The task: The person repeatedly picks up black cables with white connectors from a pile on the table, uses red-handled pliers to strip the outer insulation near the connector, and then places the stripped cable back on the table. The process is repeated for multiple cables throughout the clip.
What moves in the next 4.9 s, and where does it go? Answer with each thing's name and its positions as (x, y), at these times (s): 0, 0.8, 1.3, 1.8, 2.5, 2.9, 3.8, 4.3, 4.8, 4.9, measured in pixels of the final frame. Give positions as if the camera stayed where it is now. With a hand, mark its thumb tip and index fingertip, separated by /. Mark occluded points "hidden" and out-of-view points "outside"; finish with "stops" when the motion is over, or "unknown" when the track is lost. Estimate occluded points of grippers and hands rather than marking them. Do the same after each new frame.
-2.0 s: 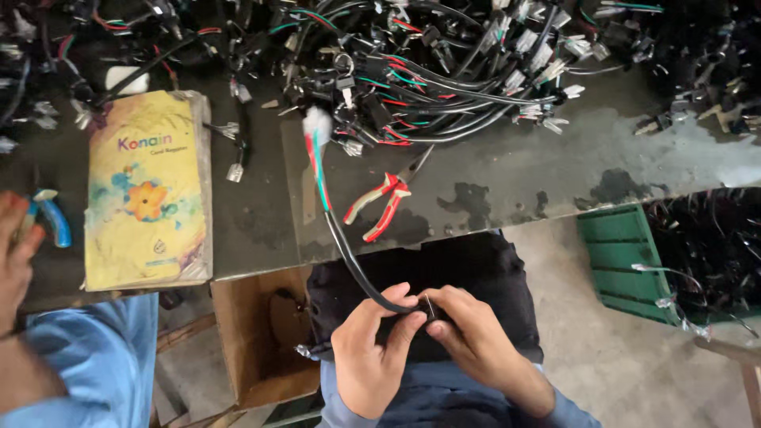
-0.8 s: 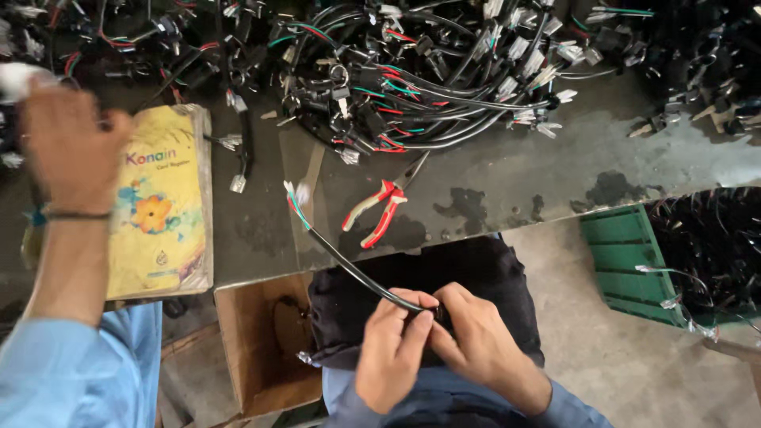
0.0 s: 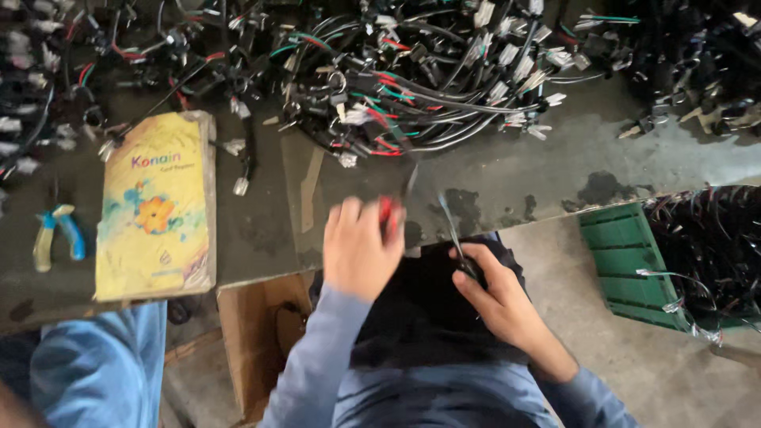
red-handled needle-nose pliers: (388, 209) (419, 313) (419, 319) (426, 315) (403, 280) (399, 255) (390, 186) stops
black cable with switch and white connectors: (455, 238) (394, 226) (380, 228) (376, 276) (644, 161) hidden hidden hidden hidden hidden
black cable with switch and white connectors: hidden hidden hidden hidden hidden hidden (479, 320) (306, 293) (355, 252) (350, 244)
left hand: (401, 227)/(382, 215) (428, 329)/(420, 310) (427, 326)/(413, 318) (436, 319)/(428, 295) (409, 288)/(398, 273) (441, 112)/(446, 80) (461, 340)/(456, 329) (347, 308)/(375, 316) (418, 315)/(408, 291) (420, 320)/(409, 296)
right hand: (458, 281)/(458, 257) (444, 306)/(441, 271) (448, 299)/(447, 271) (451, 341)/(450, 318) (576, 217)/(625, 192) (419, 342)/(421, 323) (513, 269)/(493, 286) (418, 336)/(419, 328) (432, 332)/(420, 311) (431, 332)/(420, 311)

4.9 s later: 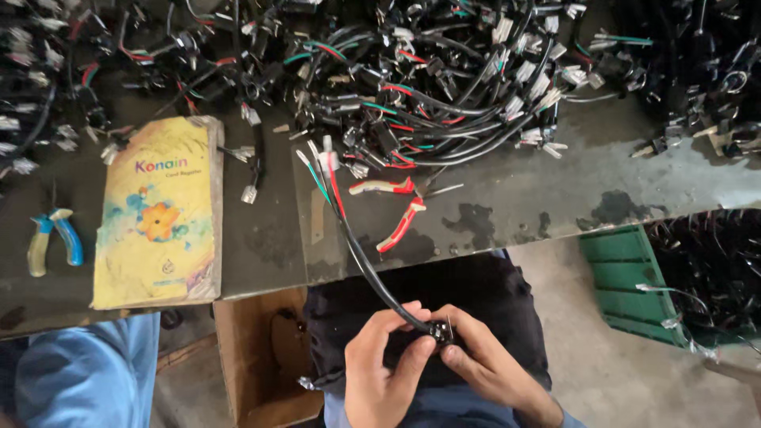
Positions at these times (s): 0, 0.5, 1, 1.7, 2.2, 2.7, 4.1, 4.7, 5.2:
red-handled needle-nose pliers: (408, 200) (408, 200) (417, 218) (406, 307) (406, 316) (404, 314) (344, 222) (315, 202) (315, 202)
black cable with switch and white connectors: (359, 256) (424, 243) (451, 213) (430, 219) (425, 224) (426, 226) (440, 212) (339, 290) (354, 252)
left hand: (430, 339)/(419, 313) (453, 327)/(443, 300) (420, 239)/(404, 207) (390, 316)/(387, 294) (388, 314)/(380, 305) (391, 315)/(382, 298) (384, 254)/(350, 217) (373, 309)/(396, 308) (421, 318)/(412, 298)
right hand: (439, 351)/(427, 327) (448, 344)/(439, 315) (481, 308)/(465, 291) (451, 323)/(451, 292) (448, 325)/(448, 295) (445, 330)/(446, 297) (466, 305)/(466, 287) (431, 340)/(428, 319) (426, 331)/(429, 300)

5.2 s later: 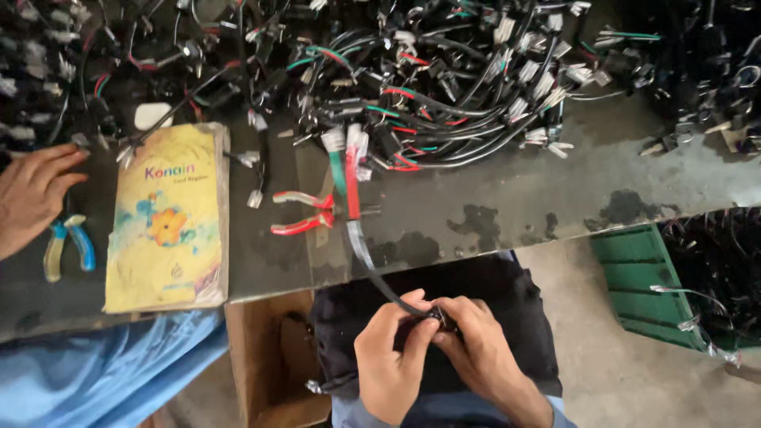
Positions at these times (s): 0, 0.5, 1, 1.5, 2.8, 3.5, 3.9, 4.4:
red-handled needle-nose pliers: (321, 210) (321, 210) (321, 210) (321, 210) (321, 210) (456, 338) (434, 333) (434, 334)
black cable with switch and white connectors: (363, 256) (364, 261) (352, 261) (363, 249) (461, 206) (399, 286) (399, 253) (390, 253)
left hand: (431, 323)/(421, 303) (429, 317)/(414, 288) (427, 320)/(410, 299) (429, 325)/(410, 297) (350, 237)/(323, 198) (468, 343)/(466, 322) (436, 340)/(427, 328) (445, 349)/(433, 329)
right hand: (436, 335)/(438, 304) (437, 339)/(434, 315) (433, 340)/(433, 313) (431, 342)/(427, 317) (479, 310)/(484, 282) (478, 351)/(463, 316) (460, 325)/(458, 299) (462, 320)/(464, 288)

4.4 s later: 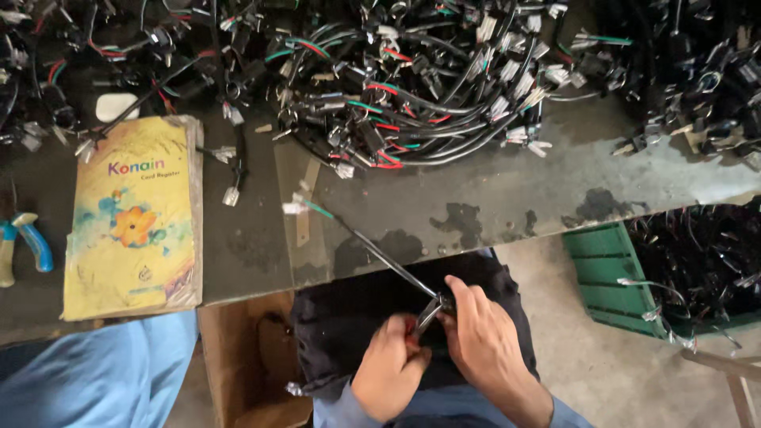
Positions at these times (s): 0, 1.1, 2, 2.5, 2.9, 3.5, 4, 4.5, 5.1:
red-handled needle-nose pliers: (416, 329) (398, 288) (405, 200) stops
black cable with switch and white connectors: (371, 247) (689, 176) hidden hidden hidden hidden hidden hidden hidden
black cable with switch and white connectors: hidden hidden (467, 327) (416, 283) (360, 274) (363, 246) (377, 243) (366, 267) (450, 207)
left hand: (427, 342)/(414, 323) (411, 297)/(392, 283) (438, 339)/(445, 331) (402, 331)/(414, 337) (374, 321)/(387, 315) (407, 325)/(391, 297) (425, 334)/(403, 298) (425, 350)/(428, 329) (418, 223)/(390, 182)
right hand: (444, 314)/(446, 281) (630, 237)/(637, 213) (511, 304)/(472, 307) (457, 340)/(439, 314) (418, 351)/(414, 334) (420, 342)/(419, 313) (426, 330)/(424, 306) (435, 348)/(438, 333) (456, 312)/(459, 285)

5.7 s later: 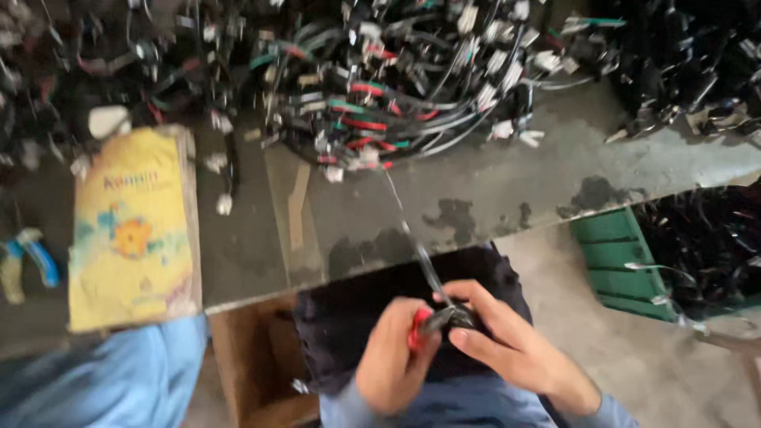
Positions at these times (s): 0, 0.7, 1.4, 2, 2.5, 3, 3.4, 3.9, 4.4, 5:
red-handled needle-nose pliers: (422, 327) (417, 331) (409, 334) (413, 330) (420, 344) (394, 290) (386, 186) stops
black cable with switch and white connectors: (416, 246) (420, 247) (397, 242) (383, 244) (367, 325) (678, 165) hidden hidden hidden hidden
black cable with switch and white connectors: hidden hidden hidden hidden hidden hidden hidden (385, 279) (448, 331) (388, 330)
left hand: (429, 345)/(422, 325) (427, 351)/(419, 325) (412, 345)/(403, 325) (425, 338)/(413, 319) (437, 332)/(426, 314) (398, 302)/(390, 283) (373, 152)/(374, 134) (402, 320)/(420, 320) (441, 350)/(437, 338) (360, 360)/(391, 350)
right hand: (450, 342)/(437, 306) (447, 332)/(440, 293) (442, 324)/(438, 296) (436, 322)/(440, 294) (456, 379)/(465, 354) (601, 221)/(619, 200) (429, 340)/(432, 314) (405, 377)/(391, 342) (488, 264)/(466, 277) (412, 359)/(407, 339)

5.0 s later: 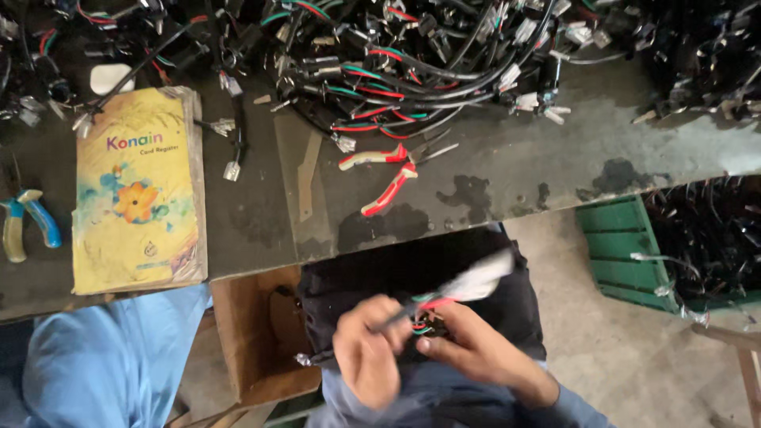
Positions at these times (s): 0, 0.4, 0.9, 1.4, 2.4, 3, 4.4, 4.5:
red-handled needle-nose pliers: (402, 164) (402, 164) (402, 164) (402, 164) (402, 164) (402, 164) (425, 301) (424, 298)
black cable with switch and white connectors: (407, 313) (460, 324) (366, 267) (364, 244) (362, 285) (443, 228) (389, 210) (392, 211)
left hand: (383, 344)/(411, 334) (455, 348)/(453, 353) (364, 298)/(392, 317) (424, 301)/(417, 284) (442, 316)/(445, 299) (455, 290)/(446, 250) (429, 309)/(418, 297) (434, 306)/(422, 289)
right hand: (427, 342)/(422, 322) (487, 298)/(469, 302) (435, 346)/(443, 334) (443, 328)/(442, 301) (440, 327)/(445, 305) (492, 314)/(466, 287) (462, 288)/(457, 259) (456, 286)/(461, 257)

